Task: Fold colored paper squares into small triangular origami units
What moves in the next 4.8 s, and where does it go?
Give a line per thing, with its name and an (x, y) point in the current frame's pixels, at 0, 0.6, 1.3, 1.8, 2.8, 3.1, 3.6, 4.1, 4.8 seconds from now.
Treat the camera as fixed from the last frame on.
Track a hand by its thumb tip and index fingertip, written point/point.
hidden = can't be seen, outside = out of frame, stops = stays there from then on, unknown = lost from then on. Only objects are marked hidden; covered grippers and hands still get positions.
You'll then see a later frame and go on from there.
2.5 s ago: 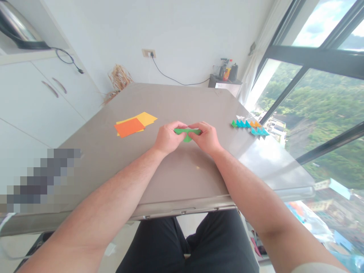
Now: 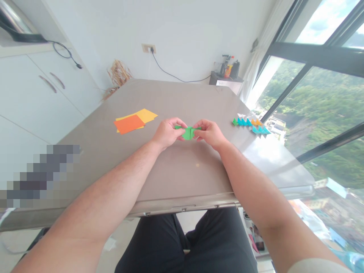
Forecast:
right hand: (194, 133)/(194, 129) (195, 131)/(191, 127) (194, 131)/(191, 128) (195, 129)/(192, 127) stops

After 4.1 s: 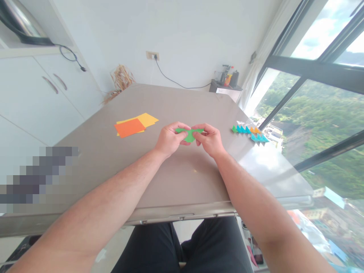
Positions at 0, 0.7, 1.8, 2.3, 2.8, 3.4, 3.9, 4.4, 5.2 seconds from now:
left hand: (190, 133)/(190, 130) (188, 133)/(187, 131) (189, 133)/(185, 133) (191, 132)/(187, 137) (188, 134)/(189, 133) (187, 135)/(191, 130) (190, 135)/(188, 136) (185, 131)/(180, 125) (189, 136)/(187, 136)
right hand: (194, 134)/(193, 131) (197, 134)/(198, 132) (193, 135)/(194, 135) (191, 133)/(194, 138) (190, 136)/(191, 138) (190, 136)/(192, 139) (190, 138)/(193, 141) (190, 139)/(190, 137) (195, 137)/(194, 135)

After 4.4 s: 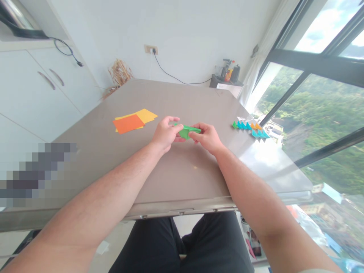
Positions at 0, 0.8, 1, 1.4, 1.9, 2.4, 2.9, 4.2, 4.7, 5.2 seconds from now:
left hand: (184, 126)/(180, 121) (189, 132)/(187, 131) (189, 134)/(188, 132) (187, 133)/(187, 130) (189, 133)/(187, 130) (190, 134)/(188, 131) (191, 134)/(187, 134) (188, 133)/(184, 134) (187, 129)/(183, 128) (190, 132)/(186, 131)
right hand: (190, 134)/(190, 133) (195, 133)/(194, 131) (195, 134)/(193, 133) (196, 132)/(195, 130) (192, 129)/(197, 125) (193, 131)/(196, 133) (192, 132)/(195, 132) (192, 133)/(195, 135) (193, 130)/(195, 133) (191, 133)/(192, 135)

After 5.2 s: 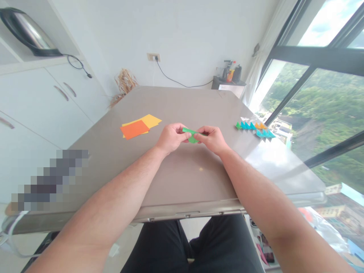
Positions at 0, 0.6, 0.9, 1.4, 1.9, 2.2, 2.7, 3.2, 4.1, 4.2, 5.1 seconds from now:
green folded origami paper: (192, 136) (192, 137) (193, 139) (192, 139) (192, 139) (190, 137) (189, 133) (186, 130) (195, 125) (192, 130) (191, 134)
left hand: (194, 134)/(189, 134) (193, 132)/(190, 135) (192, 130)/(189, 135) (192, 129)/(188, 133) (194, 132)/(188, 137) (192, 130)/(187, 134) (191, 129)/(188, 132) (185, 126)/(182, 129) (193, 131)/(194, 130) (186, 128)/(184, 121) (187, 131)/(189, 129)
right hand: (194, 136)/(195, 137) (193, 135)/(196, 138) (193, 136)/(196, 138) (193, 136)/(195, 138) (192, 135)/(196, 139) (192, 135)/(196, 139) (193, 133)/(196, 137) (195, 132)/(197, 137) (193, 127)/(193, 126) (195, 128)/(194, 128) (196, 132)/(192, 129)

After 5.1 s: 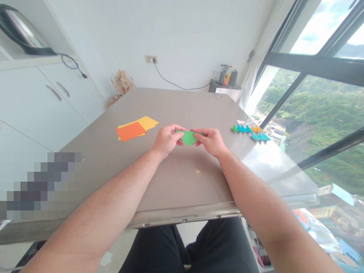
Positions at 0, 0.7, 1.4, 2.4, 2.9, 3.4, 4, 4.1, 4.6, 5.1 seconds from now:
left hand: (185, 134)/(186, 132) (185, 135)/(185, 133) (189, 135)/(184, 134) (190, 136)/(187, 134) (188, 133)/(186, 134) (188, 131)/(187, 134) (191, 137)/(187, 137) (192, 138)/(188, 138) (191, 138)/(189, 139) (189, 139)/(189, 141)
right hand: (193, 135)/(189, 132) (196, 138)/(193, 133) (194, 139)/(192, 137) (192, 136)/(192, 137) (193, 137)/(193, 137) (192, 138)/(194, 138) (192, 138)/(192, 140) stops

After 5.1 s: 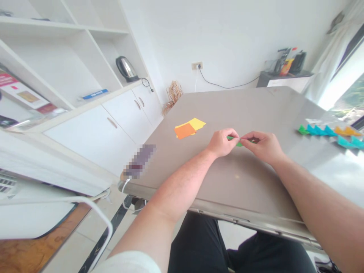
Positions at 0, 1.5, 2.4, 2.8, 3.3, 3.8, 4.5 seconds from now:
left hand: (239, 139)/(240, 141) (237, 133)/(234, 134) stops
right hand: (242, 141)/(243, 142) (242, 138)/(241, 138) (245, 132)/(246, 137) (244, 133)/(243, 137) (243, 135)/(242, 136) (245, 135)/(243, 136) (246, 135)/(245, 138)

